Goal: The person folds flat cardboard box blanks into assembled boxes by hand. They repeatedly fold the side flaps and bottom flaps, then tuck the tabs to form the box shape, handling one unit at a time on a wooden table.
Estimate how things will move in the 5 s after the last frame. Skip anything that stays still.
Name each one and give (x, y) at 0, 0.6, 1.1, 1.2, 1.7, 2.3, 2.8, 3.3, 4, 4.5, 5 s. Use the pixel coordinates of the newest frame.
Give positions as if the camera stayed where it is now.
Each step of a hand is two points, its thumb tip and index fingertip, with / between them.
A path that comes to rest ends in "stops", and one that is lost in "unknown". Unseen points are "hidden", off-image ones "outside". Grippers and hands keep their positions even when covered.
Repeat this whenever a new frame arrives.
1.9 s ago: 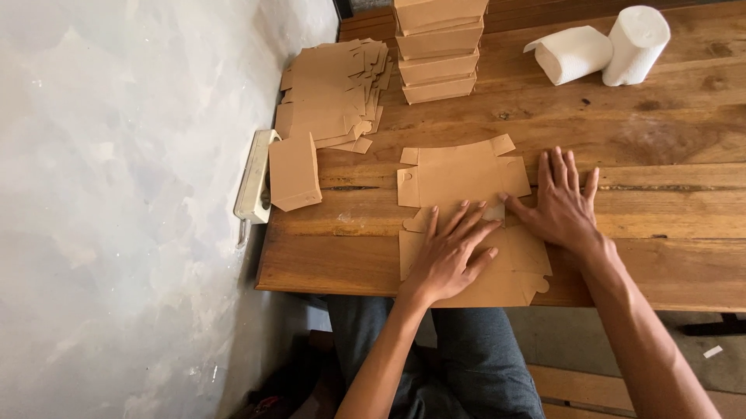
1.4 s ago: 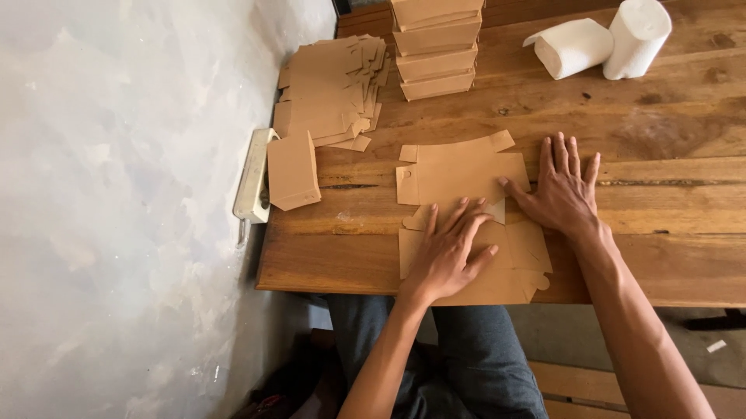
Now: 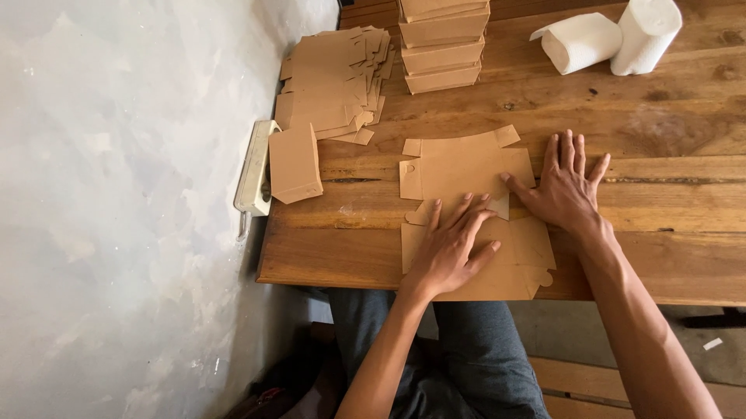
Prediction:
left hand: (494, 248)/(495, 215) (497, 247)/(496, 212) (498, 246)/(494, 215) (499, 247)/(495, 215) (493, 241)/(490, 220) (425, 238)/(404, 214) (422, 228)/(400, 215) (417, 222)/(410, 214) (418, 216)/(399, 198) (416, 223)/(403, 207) (413, 230)/(403, 210)
right hand: (503, 177)/(553, 137) (499, 218)/(552, 172) (506, 201)/(557, 164) (506, 193)/(557, 155) (499, 185)/(559, 139) (504, 218)/(495, 161) (486, 228)/(473, 182) (486, 224)/(473, 182) (481, 228)/(473, 186) stops

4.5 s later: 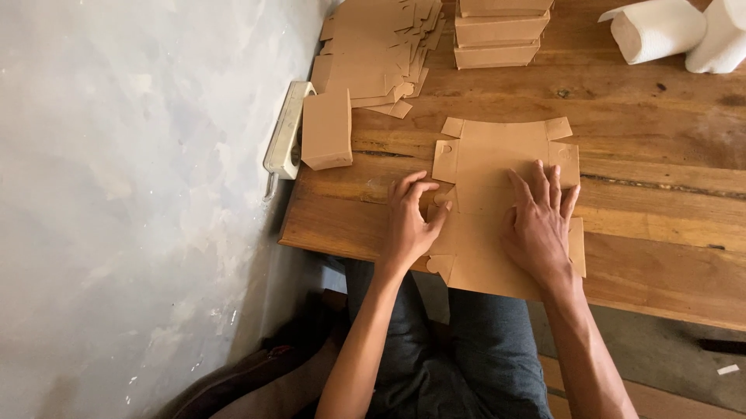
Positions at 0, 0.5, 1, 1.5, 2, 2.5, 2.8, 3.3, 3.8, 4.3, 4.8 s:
left hand: (448, 205)/(437, 187) (444, 212)/(436, 191) (459, 207)/(453, 195) (466, 203)/(447, 157) (467, 189)/(443, 145) (467, 210)/(443, 150) (464, 192)/(438, 146) (467, 202)/(440, 148) (467, 202)/(440, 149) (461, 189)/(438, 147) (463, 212)/(441, 151)
right hand: (515, 217)/(510, 175) (515, 218)/(510, 175) (514, 217)/(508, 176) (502, 220)/(474, 196) stops

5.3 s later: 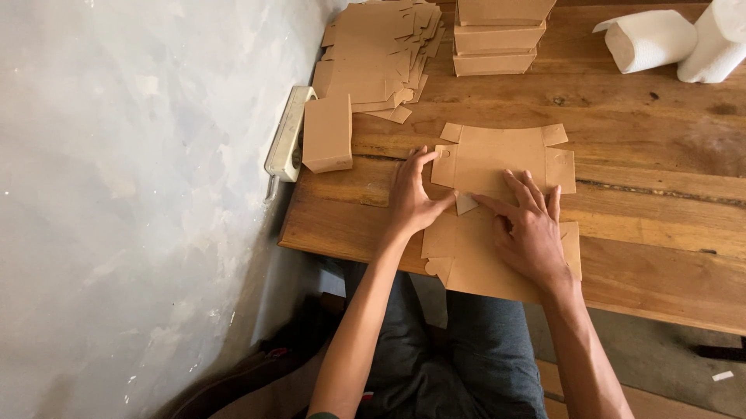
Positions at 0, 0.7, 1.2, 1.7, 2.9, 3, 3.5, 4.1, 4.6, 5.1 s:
flat brown cardboard box blank: (501, 209) (501, 209) (501, 210) (501, 209) (502, 219) (506, 221) (512, 239) (494, 231) stops
left hand: (455, 195)/(436, 153) (463, 213)/(438, 153) (460, 200)/(435, 153) (464, 206)/(438, 154) (454, 226)/(456, 197) (457, 235)/(456, 197) (398, 294)/(384, 228) (427, 225)/(409, 201) (468, 237)/(459, 210) (519, 227)/(512, 197)
right hand: (500, 222)/(474, 199) (500, 220)/(474, 199) (499, 220)/(475, 199) (500, 220)/(476, 199) (556, 222)/(564, 213) (559, 220)/(566, 213) (628, 228)/(594, 217) (570, 202)/(553, 212) (544, 220)/(543, 228) (575, 217)/(582, 194)

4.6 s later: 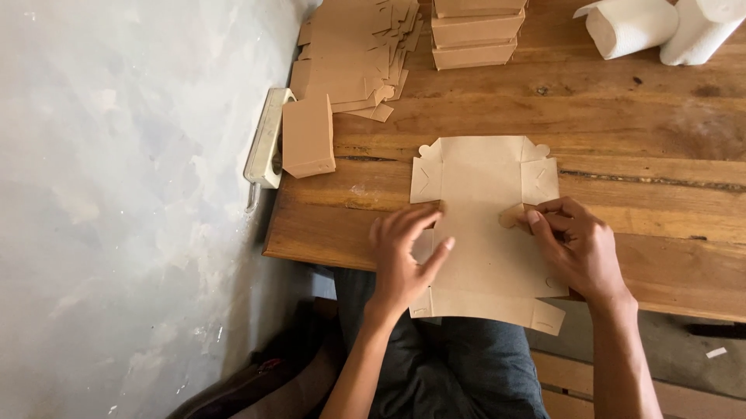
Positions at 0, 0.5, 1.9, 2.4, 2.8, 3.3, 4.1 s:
left hand: (454, 238)/(444, 210) (506, 224)/(498, 194) (496, 177)/(504, 131) (489, 184)/(491, 126) (488, 189)/(481, 124) (488, 193)/(476, 120) (486, 185)/(474, 117)
right hand: (531, 215)/(531, 222) (563, 209)/(568, 185) (504, 174)/(538, 112) (509, 157)/(535, 113) (509, 198)/(546, 142) (509, 169)/(553, 113) (509, 183)/(561, 129)

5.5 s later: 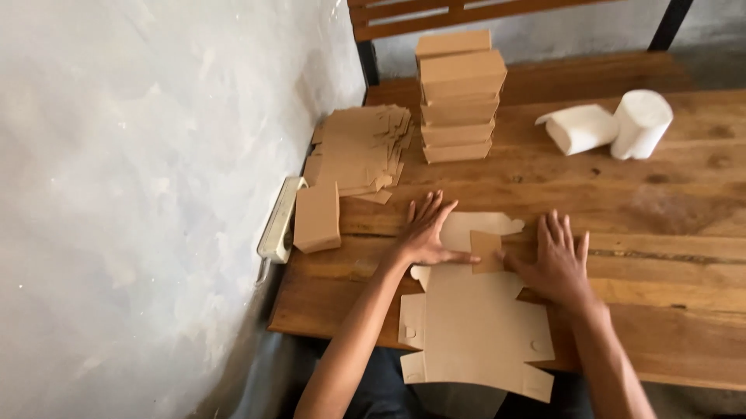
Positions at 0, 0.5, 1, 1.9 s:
right hand: (501, 258)/(541, 217) (497, 265)/(544, 230) (490, 231)/(549, 189) (496, 260)/(547, 222)

